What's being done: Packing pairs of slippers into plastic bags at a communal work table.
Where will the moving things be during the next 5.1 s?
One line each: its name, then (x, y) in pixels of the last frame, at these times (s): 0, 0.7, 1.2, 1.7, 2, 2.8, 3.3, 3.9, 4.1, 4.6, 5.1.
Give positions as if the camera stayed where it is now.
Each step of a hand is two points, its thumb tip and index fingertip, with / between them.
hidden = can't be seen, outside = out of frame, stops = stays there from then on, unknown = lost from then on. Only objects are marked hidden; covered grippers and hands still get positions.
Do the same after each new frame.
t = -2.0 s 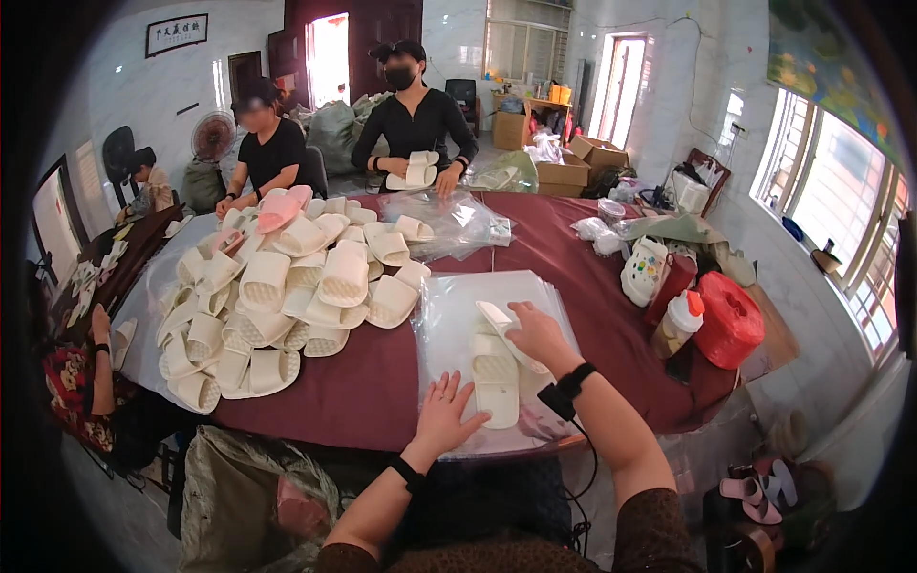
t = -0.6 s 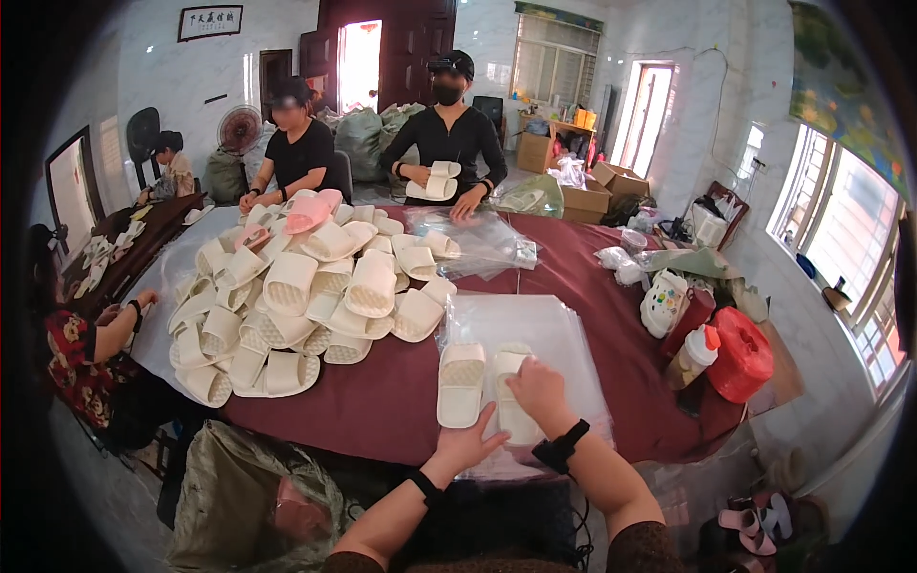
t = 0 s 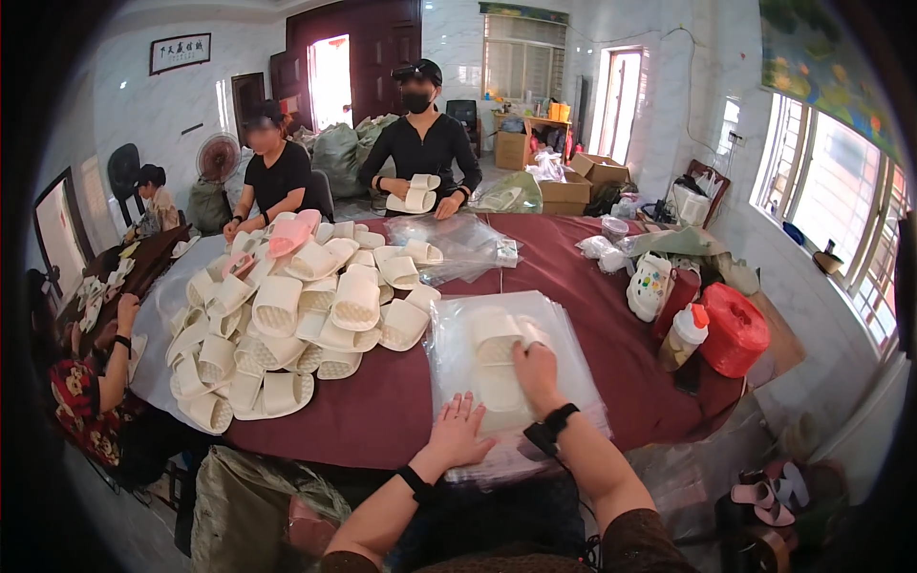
cream slipper: (496, 361) (558, 403) (610, 427) (578, 452) (546, 469) (516, 446) (486, 368) (487, 377) (487, 377) (487, 377) (474, 395)
cream slipper: (532, 351) (596, 392) (638, 408) (609, 422) (585, 438) (554, 415) (532, 358) (533, 370) (533, 370) (533, 370) (520, 390)
clear plastic bag: (509, 372) (509, 372) (509, 372) (515, 372) (521, 372) (532, 376) (547, 373) (521, 378) (523, 380) (521, 386) (507, 380)
left hand: (493, 438)/(479, 403) (481, 436)/(477, 405) (492, 434)/(490, 420) (496, 424)/(493, 420) (500, 417)/(497, 414) (544, 434)/(547, 428) (527, 435)/(530, 434) (446, 445)/(459, 422) (453, 460)/(474, 442) (445, 456)/(447, 445) (436, 418)/(432, 412)
right hand: (514, 346)/(523, 360) (579, 383)/(585, 396) (632, 409)/(626, 412) (601, 433)/(596, 426) (556, 456)/(568, 456) (527, 427)/(530, 420) (502, 360)/(513, 365) (591, 420)/(589, 407) (603, 414)/(592, 393) (581, 430)/(583, 428) (568, 401)/(573, 408)

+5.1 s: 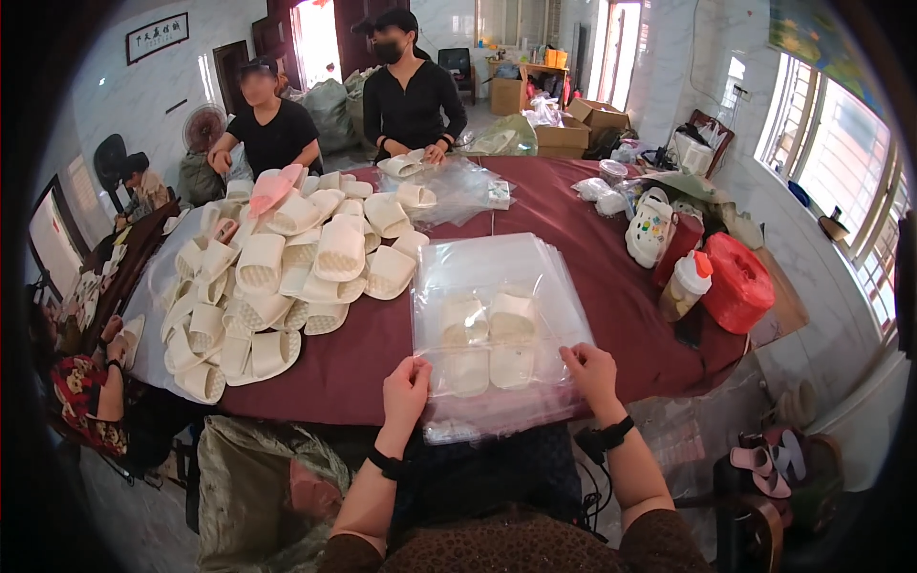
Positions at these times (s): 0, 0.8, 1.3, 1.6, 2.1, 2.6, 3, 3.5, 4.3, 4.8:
cream slipper: (466, 345) (466, 337) (466, 337) (466, 337) (468, 339) (477, 326) (481, 326) (497, 345) (241, 471) hidden
cream slipper: (512, 340) (512, 333) (512, 333) (512, 333) (512, 335) (521, 330) (530, 318) (557, 330) hidden hidden
clear plastic bag: (496, 329) (496, 321) (495, 321) (495, 319) (496, 320) (496, 317) (500, 323) (520, 341) (242, 476) (331, 531)
left hand: (428, 370)/(423, 365) (480, 388)/(479, 356) (483, 387)/(479, 354) (476, 380)/(453, 344) (461, 356)/(432, 343) (477, 350)/(478, 342) (484, 364)/(480, 349) (482, 394)/(492, 369) (242, 505)/(232, 492) (356, 546)/(338, 545)
right hand: (566, 352)/(571, 360) (487, 385)/(487, 354) (518, 373)/(535, 341) (514, 375)/(533, 344) (516, 374)/(532, 344) (518, 373)/(534, 346) (529, 371)/(547, 342) (535, 374)/(546, 350) stops

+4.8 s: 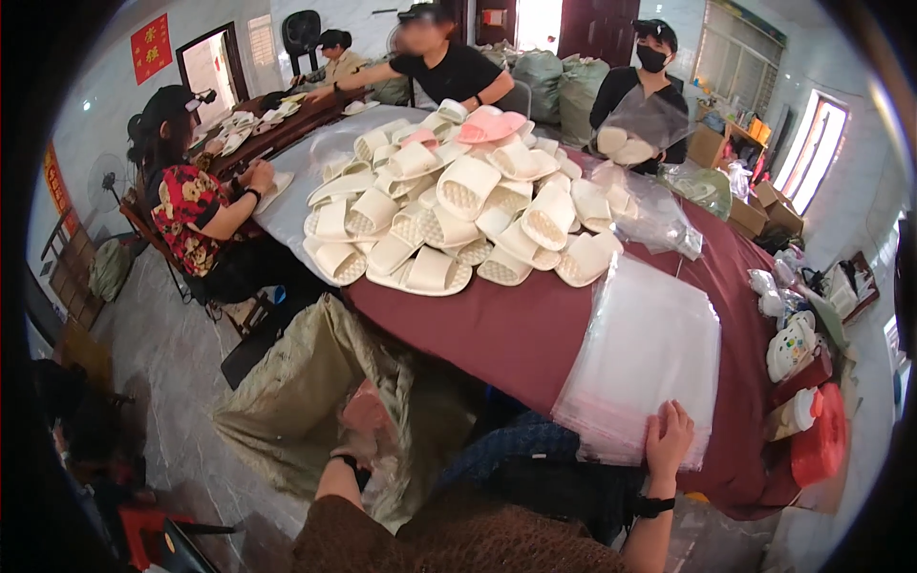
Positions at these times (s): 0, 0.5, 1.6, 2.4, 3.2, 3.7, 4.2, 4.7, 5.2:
cream slipper: hidden hidden (555, 148) (679, 331) (665, 339) stops
cream slipper: hidden hidden (528, 163) (631, 367) stops
left hand: (378, 472)/(361, 460) (397, 347)/(384, 345) (525, 138)/(526, 144) (678, 300)/(670, 305) (586, 417)/(596, 398) (588, 413)/(598, 395) (587, 427)/(598, 397) (576, 424)/(598, 397) (577, 427)/(597, 397)
right hand: (657, 421)/(672, 406) (656, 421)/(672, 407) (648, 420)/(667, 407) (672, 425)/(684, 409) (659, 422)/(673, 401) (749, 344)/(758, 330) (638, 427)/(640, 412) (558, 474)/(570, 480) (594, 477)/(603, 469)

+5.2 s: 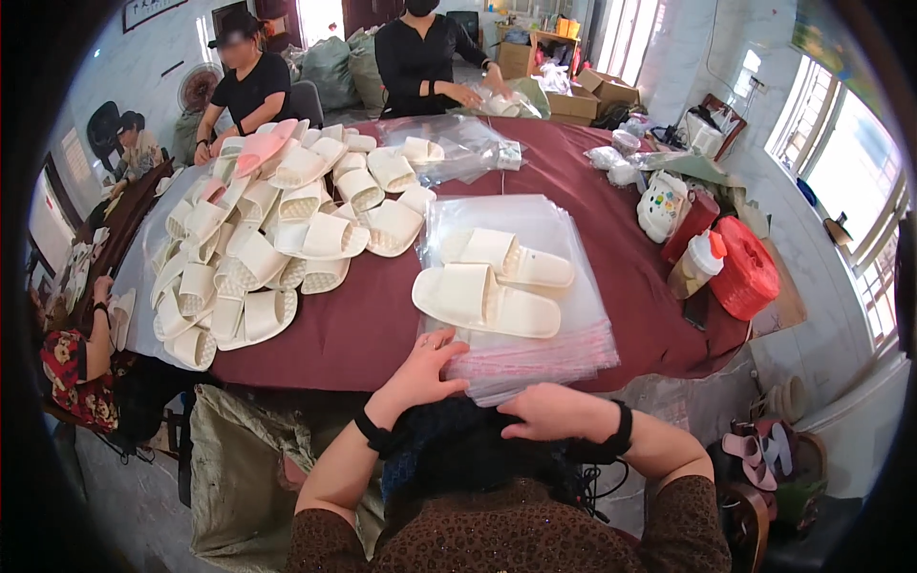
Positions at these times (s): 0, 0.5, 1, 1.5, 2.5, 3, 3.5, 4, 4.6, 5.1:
cream slipper: (507, 258) (499, 255) (545, 267) (555, 282) (658, 342) (634, 347) (596, 360) (601, 337) (563, 341) (550, 294)
cream slipper: (486, 301) (475, 299) (520, 285) (515, 312) (639, 356) (612, 372) (557, 397) (557, 367) (521, 366) (508, 318)
left hand: (465, 387)/(468, 349) (469, 388)/(472, 350) (471, 383)/(473, 350) (483, 375)/(488, 354) (505, 349)/(505, 337) (505, 329)/(505, 327) (522, 320)/(523, 316) (519, 315)/(523, 309) (547, 339)/(552, 336) (551, 341)/(557, 341)
right hand: (509, 425)/(515, 412) (481, 287)/(497, 265) (533, 263)/(544, 257) (530, 282)/(544, 287) (663, 344)/(651, 348) (634, 359)/(628, 357) (579, 379)/(589, 378) (567, 349)/(579, 353) (542, 345)/(552, 343) (529, 318)/(534, 316)

